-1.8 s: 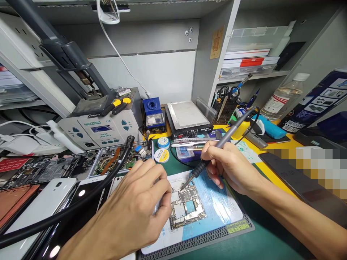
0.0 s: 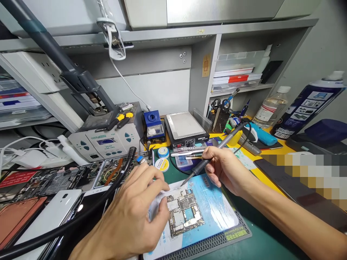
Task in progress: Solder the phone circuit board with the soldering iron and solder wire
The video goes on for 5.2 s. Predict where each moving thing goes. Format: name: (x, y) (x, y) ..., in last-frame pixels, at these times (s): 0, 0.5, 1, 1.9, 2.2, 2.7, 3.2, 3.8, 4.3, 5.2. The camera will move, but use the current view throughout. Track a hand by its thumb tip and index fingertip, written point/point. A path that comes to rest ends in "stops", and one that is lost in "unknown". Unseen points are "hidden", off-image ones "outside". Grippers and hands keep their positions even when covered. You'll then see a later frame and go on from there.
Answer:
dark gray soldering iron: (214, 153) (214, 150) (210, 151) (217, 151) (218, 151) (217, 152) (212, 157) (205, 157) (205, 154) (209, 157)
thin silver solder wire: (171, 190) (163, 178) (161, 201) (164, 188) (171, 189) (175, 199) (172, 200) stops
left hand: (163, 194)/(168, 195) (168, 186)/(160, 180) (164, 199)/(157, 204) (167, 189)/(160, 193) (164, 194)/(170, 195) (166, 201)/(173, 203) (162, 203)/(170, 206) (162, 203)/(169, 208) (162, 206)/(167, 210) (162, 205)/(170, 209)
right hand: (202, 155)/(209, 160) (194, 149)/(190, 153) (194, 151)/(189, 148) (197, 151)/(201, 160) (198, 154)/(203, 159) (198, 154)/(203, 159) (204, 153)/(209, 162) (196, 160)/(201, 163) (194, 156)/(201, 164) (198, 158)/(206, 166)

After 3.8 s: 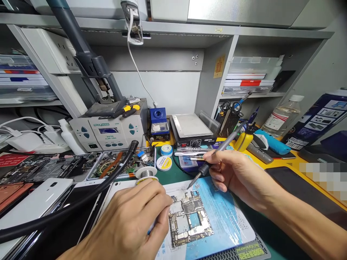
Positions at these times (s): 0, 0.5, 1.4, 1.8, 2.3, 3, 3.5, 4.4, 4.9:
right hand: (206, 158)/(211, 161) (204, 154)/(212, 162) (208, 155)/(217, 165) (208, 155)/(217, 169) (203, 158)/(208, 168) (200, 158)/(210, 170) (198, 161)/(207, 170) (198, 166)/(207, 172) (197, 166)/(207, 172)

